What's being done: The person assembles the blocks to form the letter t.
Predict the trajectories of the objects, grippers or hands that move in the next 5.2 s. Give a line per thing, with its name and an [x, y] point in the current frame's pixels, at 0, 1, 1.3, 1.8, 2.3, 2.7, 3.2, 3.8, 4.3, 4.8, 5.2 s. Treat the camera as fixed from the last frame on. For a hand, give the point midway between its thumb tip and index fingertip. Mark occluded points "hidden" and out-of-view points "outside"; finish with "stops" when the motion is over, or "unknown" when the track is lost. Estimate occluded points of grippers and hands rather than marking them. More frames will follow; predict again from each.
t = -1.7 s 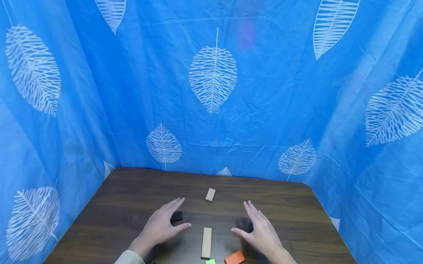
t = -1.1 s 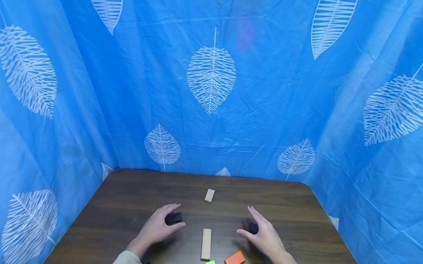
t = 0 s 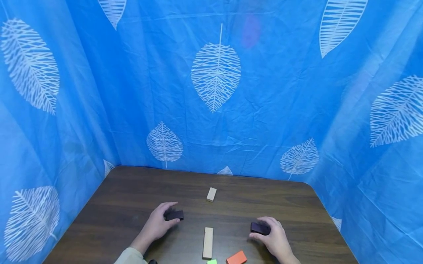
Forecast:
dark purple block: [175, 215] [175, 215] [176, 215] [175, 215] [176, 213] [178, 207] [185, 208] [194, 212] [199, 215] stops
left hand: [179, 212] [176, 215] [176, 215] [175, 217] [175, 214] [177, 208] [185, 210] [195, 213] [201, 216] stops

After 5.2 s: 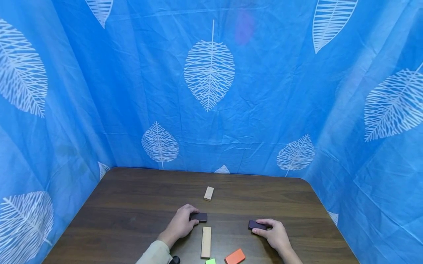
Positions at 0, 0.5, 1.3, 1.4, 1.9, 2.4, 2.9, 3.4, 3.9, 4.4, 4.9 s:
left hand: [200, 219] [200, 219] [204, 218] [205, 220] [207, 232] [208, 241] [207, 243] [207, 242] [207, 239] stops

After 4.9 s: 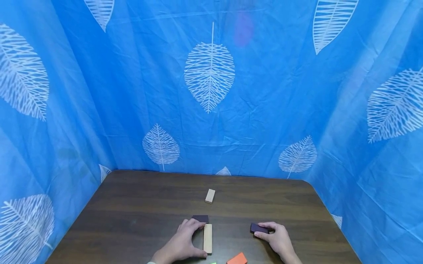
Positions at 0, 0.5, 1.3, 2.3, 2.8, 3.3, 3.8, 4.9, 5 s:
dark purple block: [259, 229] [259, 229] [259, 229] [259, 229] [259, 229] [259, 228] [254, 223] [227, 219] [226, 219]
left hand: [209, 240] [208, 227] stops
right hand: [258, 231] [257, 230] [257, 231] [258, 230] [260, 232] [260, 229] [256, 225] [228, 221] [226, 221]

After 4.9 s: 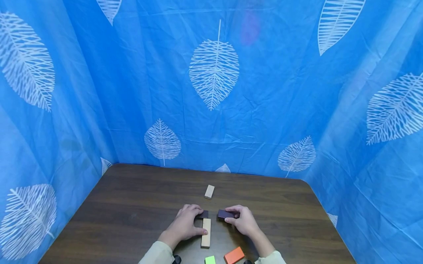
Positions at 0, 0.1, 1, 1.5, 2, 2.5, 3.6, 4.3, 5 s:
dark purple block: [226, 215] [224, 215] [217, 215] stops
left hand: [207, 223] [207, 223] [207, 223] [207, 223] [207, 223] [207, 223] [208, 223] [204, 197] [210, 190]
right hand: [226, 217] [224, 217] [216, 217] [215, 217] [214, 218] [212, 219] stops

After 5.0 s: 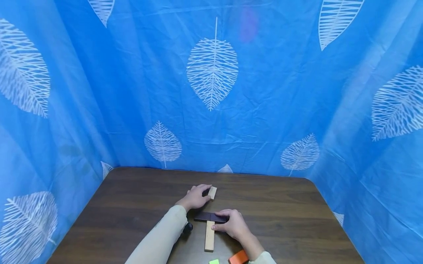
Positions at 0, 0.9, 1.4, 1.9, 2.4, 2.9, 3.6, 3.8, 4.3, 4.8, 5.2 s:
short light wooden block: [212, 193] [211, 198] [211, 202] [211, 202] stops
left hand: [213, 192] [214, 197] [213, 201] [213, 199] [213, 201] [213, 203] [212, 206] [211, 215] [213, 219] stops

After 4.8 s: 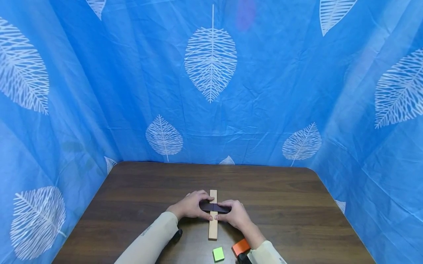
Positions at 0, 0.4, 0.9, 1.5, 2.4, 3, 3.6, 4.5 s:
lime green cube: [218, 254] [218, 254] [218, 254] [218, 254] [218, 256] [217, 251] [214, 246] [214, 246]
right hand: [217, 212] [217, 212] [221, 213] [220, 233] [221, 261] [219, 258] [216, 252] [218, 248]

